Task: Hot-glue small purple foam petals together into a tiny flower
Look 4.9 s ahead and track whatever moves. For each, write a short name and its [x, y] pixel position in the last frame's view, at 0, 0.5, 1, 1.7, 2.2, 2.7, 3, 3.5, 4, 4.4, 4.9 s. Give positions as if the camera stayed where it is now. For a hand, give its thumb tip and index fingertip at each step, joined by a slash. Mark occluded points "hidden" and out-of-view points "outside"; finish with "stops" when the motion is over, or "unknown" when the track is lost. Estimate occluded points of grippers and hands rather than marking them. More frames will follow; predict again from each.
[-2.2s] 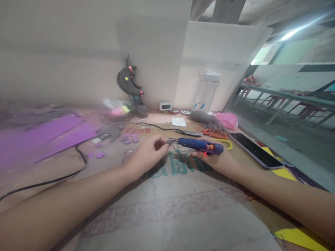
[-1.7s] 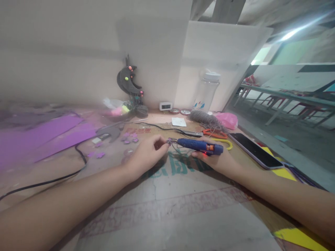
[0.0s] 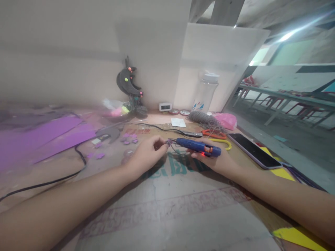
blue hot glue gun: [196, 146] [197, 147] [197, 148] [198, 148] [197, 148] [204, 136] [198, 124] [190, 118] stops
right hand: [191, 154]/[191, 147] [192, 153]/[192, 145] [192, 155]/[192, 146] [191, 155]/[190, 146] [191, 155]/[190, 145] [197, 142]/[201, 138] [194, 130]/[199, 128] [189, 123]/[192, 120] [195, 124]/[196, 121] [198, 119]/[204, 109] [169, 155]/[174, 146]

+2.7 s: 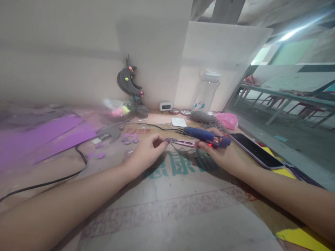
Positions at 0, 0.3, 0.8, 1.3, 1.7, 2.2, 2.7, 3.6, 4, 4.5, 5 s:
blue hot glue gun: [205, 136] [199, 124] [191, 118] stops
left hand: [168, 142]/[165, 147] [169, 146]/[167, 150] [169, 147]/[168, 150] [169, 147]/[168, 151] [169, 148]/[169, 151] [169, 144]/[168, 148] [169, 145]/[167, 149] [173, 148]/[174, 148] [171, 144]/[172, 148] [171, 144]/[171, 150] [171, 145]/[172, 148]
right hand: [199, 142]/[202, 137] [195, 130]/[200, 128] [190, 123]/[192, 120] [196, 124]/[197, 120] [199, 118]/[205, 108] [171, 155]/[176, 146] [179, 144]/[178, 145] [177, 144]/[176, 146] [176, 146]/[175, 143] [178, 145]/[178, 146] [178, 145]/[178, 146]

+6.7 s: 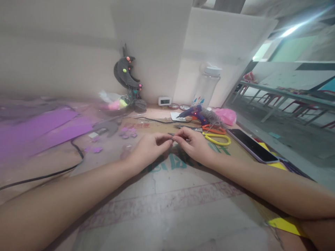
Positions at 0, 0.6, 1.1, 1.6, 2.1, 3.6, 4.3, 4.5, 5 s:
left hand: [171, 143]/[175, 143] [171, 140]/[174, 145] [171, 140]/[175, 141] [172, 140]/[172, 141] [172, 139]/[171, 143] [158, 125]/[157, 137] [167, 134]/[169, 138] [169, 136]/[170, 136] [167, 132]/[161, 144]
right hand: [174, 137]/[175, 141] [177, 138]/[173, 137] [174, 140]/[173, 136] [174, 139]/[175, 139] [173, 140]/[176, 141] [178, 132]/[181, 134] [175, 135]/[178, 136] [174, 137]/[177, 138] [174, 137]/[177, 138]

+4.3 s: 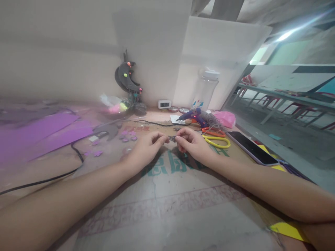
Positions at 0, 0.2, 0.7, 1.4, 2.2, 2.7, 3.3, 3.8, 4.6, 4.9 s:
left hand: [167, 137]/[169, 141] [169, 139]/[170, 139] [166, 135]/[161, 147] [171, 141]/[172, 145] [169, 137]/[170, 142] [170, 139]/[171, 145] [171, 141]/[169, 146] [167, 135]/[169, 142] [170, 140]/[170, 144] [171, 142]/[172, 141]
right hand: [175, 138]/[178, 139] [174, 140]/[177, 141] [174, 140]/[177, 141] [173, 142]/[174, 143] stops

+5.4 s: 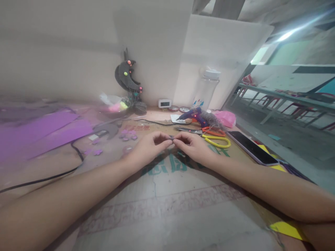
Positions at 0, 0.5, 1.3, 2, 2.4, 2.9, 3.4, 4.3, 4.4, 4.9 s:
blue hot glue gun: [192, 113] [192, 113] [192, 113] [192, 113] [192, 114] [194, 114] [207, 121] [201, 143] stops
right hand: [174, 141]/[173, 144] [175, 139]/[175, 142] [177, 136]/[179, 142] [197, 112]/[197, 118] [199, 120]/[201, 115] [197, 122]/[199, 118] [200, 132]/[199, 132] [194, 151]/[201, 150] [194, 150]/[202, 148] [192, 151]/[199, 145]

